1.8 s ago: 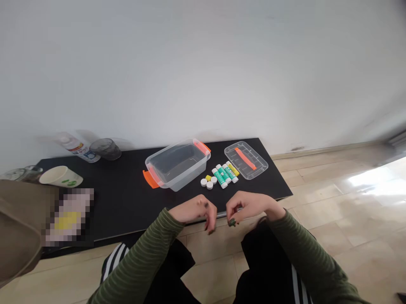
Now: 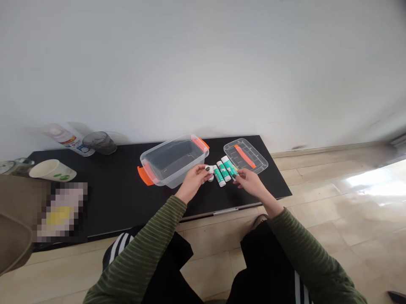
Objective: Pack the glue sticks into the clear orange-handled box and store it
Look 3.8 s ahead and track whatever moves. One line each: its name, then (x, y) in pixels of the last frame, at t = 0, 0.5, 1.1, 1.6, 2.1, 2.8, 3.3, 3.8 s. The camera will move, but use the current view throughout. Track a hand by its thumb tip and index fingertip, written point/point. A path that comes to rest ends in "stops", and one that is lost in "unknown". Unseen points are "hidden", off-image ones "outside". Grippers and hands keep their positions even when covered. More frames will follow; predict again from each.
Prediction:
green and white glue stick: (230, 168) (225, 176) (223, 178) (228, 170) stops
green and white glue stick: (219, 176) (219, 176) (219, 176) (219, 176) (219, 176) (210, 177) (208, 185) (212, 185)
white glue stick cap: (210, 169) (209, 169) (211, 173) (223, 163) stops
left hand: (210, 169)/(209, 169) (208, 168)/(209, 167) (211, 172)/(210, 170) (204, 177)/(207, 171) (202, 182)/(203, 179) (202, 179)/(201, 175) (203, 171)/(205, 170) (207, 174)/(209, 171)
right hand: (234, 176)/(234, 175) (232, 184)/(230, 177) (230, 186)/(226, 180) (228, 183)/(229, 181) (227, 180)/(230, 176) (215, 181)/(220, 181) (219, 190)/(219, 184) (219, 191)/(218, 186)

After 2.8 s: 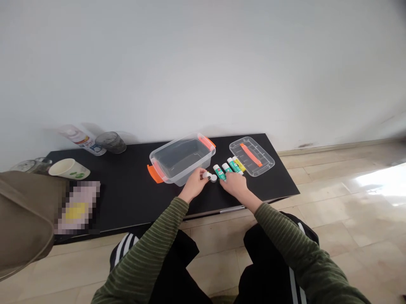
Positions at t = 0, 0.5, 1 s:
green and white glue stick: (221, 174) (222, 181) (224, 181)
left hand: (209, 178)/(207, 174) (210, 169)/(211, 169) (214, 172)/(215, 169)
right hand: (221, 179)/(226, 179) (226, 188)/(226, 182) (226, 189)/(225, 184)

